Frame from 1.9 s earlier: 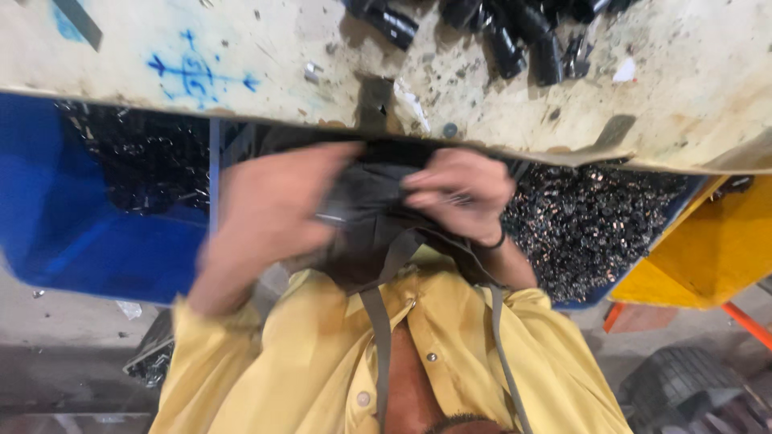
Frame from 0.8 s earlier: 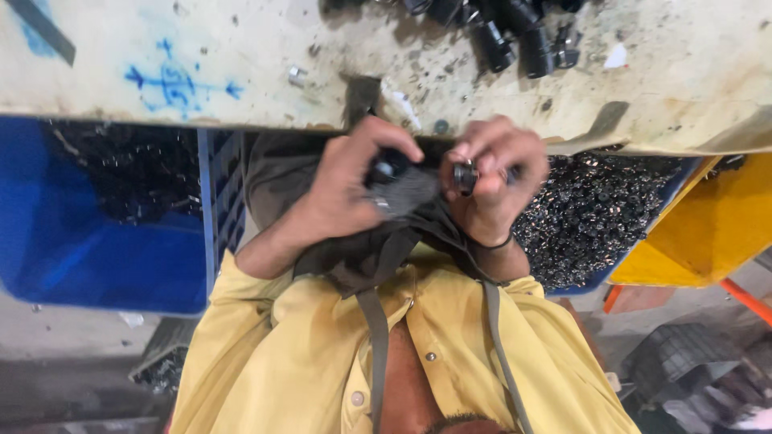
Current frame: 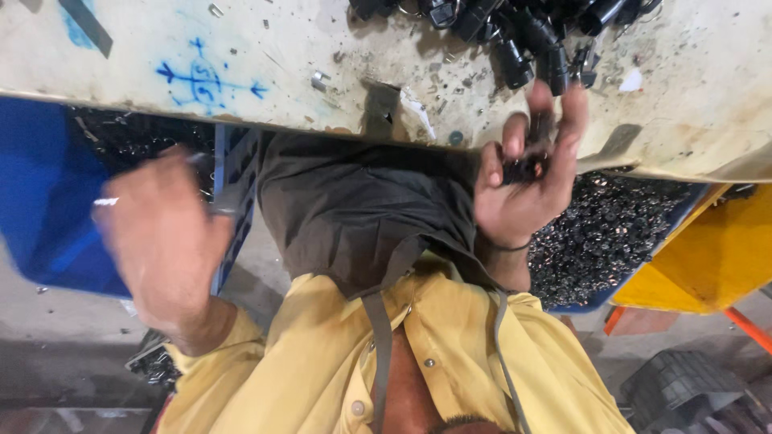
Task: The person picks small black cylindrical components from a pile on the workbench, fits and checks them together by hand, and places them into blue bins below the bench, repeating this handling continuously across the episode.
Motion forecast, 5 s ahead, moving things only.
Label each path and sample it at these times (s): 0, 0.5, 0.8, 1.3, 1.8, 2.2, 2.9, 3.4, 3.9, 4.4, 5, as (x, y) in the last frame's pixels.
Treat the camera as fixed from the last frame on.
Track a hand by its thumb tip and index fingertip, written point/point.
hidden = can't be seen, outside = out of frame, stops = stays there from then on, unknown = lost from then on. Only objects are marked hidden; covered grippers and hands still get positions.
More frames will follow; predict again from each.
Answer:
black cylindrical lock housing: hidden hidden (354, 146) (331, 123) (295, 93) (396, 176) (395, 209) hidden hidden hidden hidden
black cylindrical lock housing: hidden hidden hidden hidden outside outside outside outside outside outside (423, 197)
handful of small black contact inserts: (527, 157) (482, 170) (468, 176) (480, 173) (454, 167) (467, 181) hidden hidden (444, 152) (465, 151) hidden
right hand: (542, 150)/(537, 111) (503, 170)/(484, 130) (491, 182)/(484, 164) (498, 167)/(495, 131) (478, 159)/(451, 120) (493, 183)/(483, 157) (401, 208)/(406, 205) (407, 199)/(386, 191) (469, 143)/(435, 136) (485, 144)/(471, 110) (428, 219)/(432, 204)

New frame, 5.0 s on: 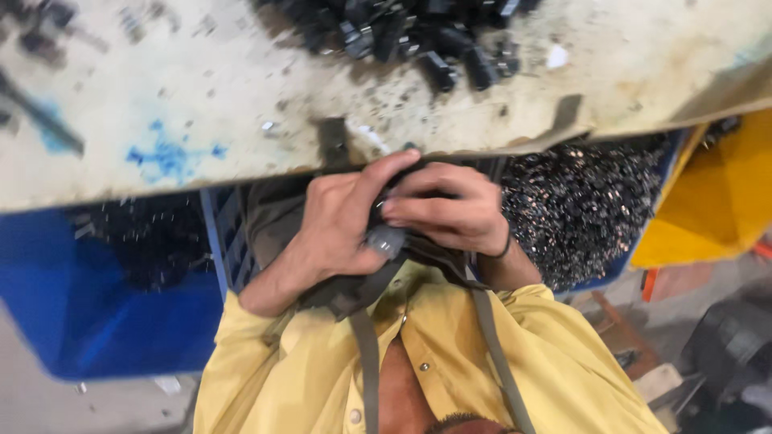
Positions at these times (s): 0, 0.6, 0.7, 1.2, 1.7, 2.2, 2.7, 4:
black cylindrical lock housing: (384, 205) (345, 223) (349, 225) hidden hidden hidden hidden hidden
black cylindrical lock housing: hidden hidden hidden hidden hidden (315, 71) (379, 197) hidden
handful of small black contact inserts: hidden hidden hidden hidden (464, 195) (449, 175) (436, 198) (458, 173)
left hand: (391, 228)/(409, 156) (351, 235)/(355, 148) (354, 233)/(361, 150) (234, 261)/(193, 207) (367, 71)/(382, 12) (324, 106)/(305, 67) (404, 209)/(399, 173) unknown
right hand: (394, 225)/(391, 210) (365, 238)/(364, 228) (372, 237)/(367, 228) (435, 176)/(423, 159) (484, 200)/(452, 172) (468, 176)/(451, 150) (446, 197)/(449, 194) (480, 163)/(442, 137)

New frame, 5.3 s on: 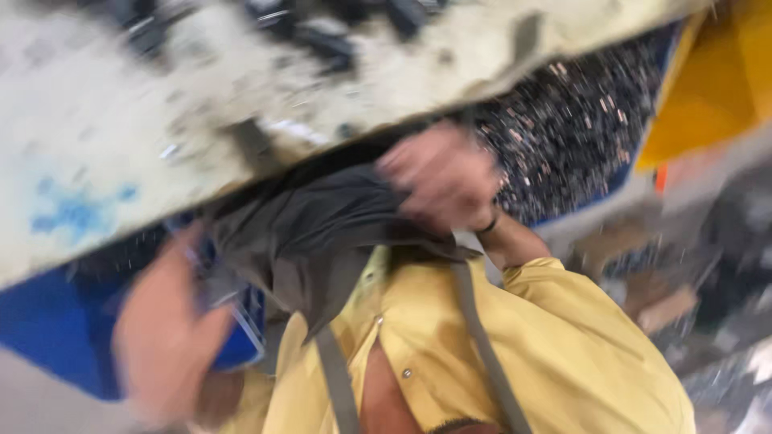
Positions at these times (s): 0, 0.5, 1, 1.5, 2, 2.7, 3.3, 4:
black cylindrical lock housing: hidden hidden hidden (298, 28) (328, 118) (353, 193) hidden hidden
black cylindrical lock housing: hidden hidden hidden hidden hidden hidden outside (323, 210)
handful of small black contact inserts: hidden hidden hidden (608, 131) (569, 139) (401, 161) (344, 159) (354, 173)
left hand: (242, 303)/(197, 222) (295, 101)/(345, 41) (286, 87)/(334, 20) (319, 98)/(326, 24) (263, 160)/(229, 118) (387, 187)/(368, 163) outside (344, 196)/(313, 177)

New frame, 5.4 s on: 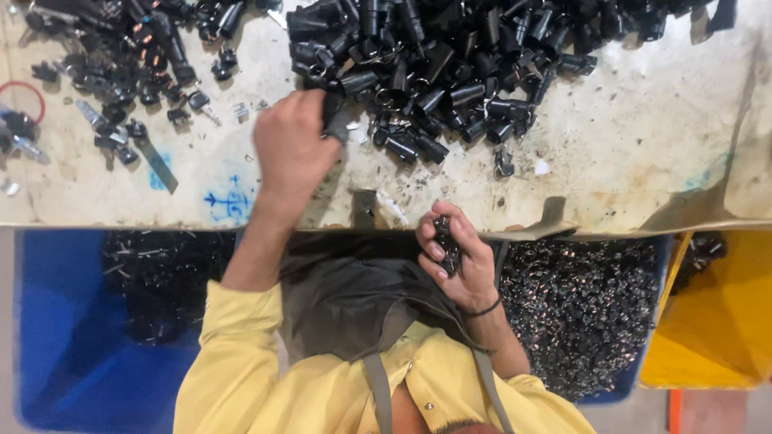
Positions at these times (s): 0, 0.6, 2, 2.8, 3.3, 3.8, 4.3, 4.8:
black cylindrical lock housing: (330, 104) (402, 263) hidden hidden hidden hidden hidden hidden
black cylindrical lock housing: hidden hidden (313, 116) (403, 210) hidden hidden hidden hidden
black cylindrical lock housing: hidden hidden hidden hidden hidden hidden (338, 182) (406, 246)
handful of small black contact inserts: (446, 244) hidden (444, 223) (452, 206) (451, 218) (450, 230) (458, 234) (445, 257)
left hand: (334, 126)/(324, 95) (418, 273)/(419, 212) (312, 127)/(309, 99) (409, 230)/(412, 183) (399, 263)/(425, 185) (318, 223)/(318, 187) (364, 179)/(365, 170) (421, 266)/(424, 236)
right hand: (458, 223)/(440, 214) (411, 268)/(417, 257) (461, 212)/(452, 203) (452, 201)/(459, 195) (413, 235)/(409, 225) (471, 206)/(445, 206) (474, 229)/(461, 210) (456, 265)/(468, 241)

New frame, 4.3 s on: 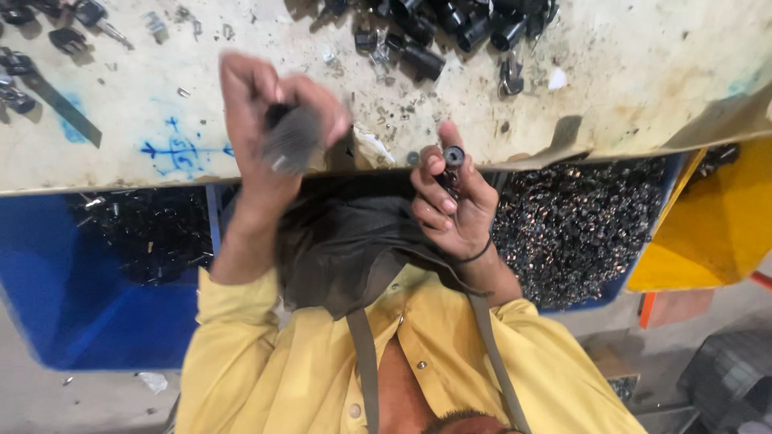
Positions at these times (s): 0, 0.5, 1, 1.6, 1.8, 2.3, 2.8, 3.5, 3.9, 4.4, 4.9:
black cylindrical lock housing: (285, 121) (388, 191) (406, 188) (419, 206) (417, 211) hidden hidden hidden hidden hidden hidden
black cylindrical lock housing: hidden hidden hidden hidden hidden hidden hidden (383, 182) (390, 203) hidden hidden
handful of small black contact inserts: (451, 169) (435, 204) hidden hidden hidden (529, 140) (446, 174) (428, 196) (452, 161) (483, 116) (462, 155)
left hand: (321, 113)/(321, 99) (407, 213)/(408, 178) (417, 201)/(416, 128) (420, 233)/(430, 157) (412, 231)/(438, 148) (234, 225)/(202, 176) (305, 0)/outside (388, 198)/(388, 127) (400, 215)/(402, 132) (233, 239)/(209, 164) unknown
right hand: (470, 161)/(454, 139) (448, 212)/(463, 183) (420, 175)/(435, 167) (431, 193)/(446, 181) (429, 194)/(430, 188) (545, 109)/(525, 88) (463, 174)/(451, 154) (439, 203)/(454, 189) (398, 209)/(401, 196) (475, 141)/(466, 117) (478, 156)/(462, 123)

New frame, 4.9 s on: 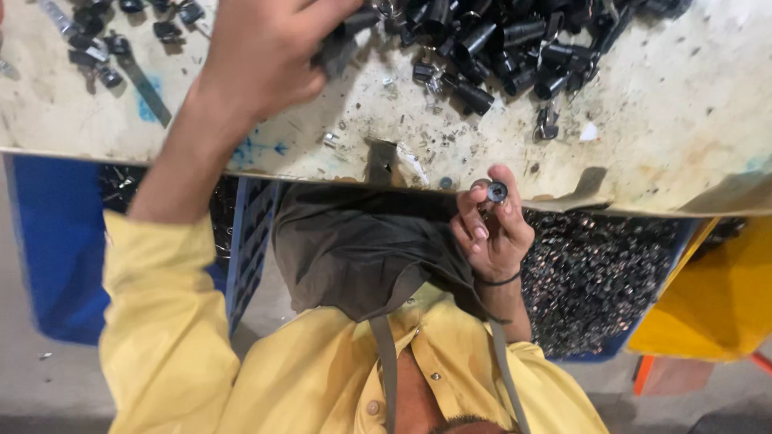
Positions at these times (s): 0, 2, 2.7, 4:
handful of small black contact inserts: (495, 195) (478, 202) hidden (460, 213)
right hand: (510, 199)/(499, 166) (492, 203)/(483, 174) (459, 231)/(465, 218) (480, 219)/(463, 192)

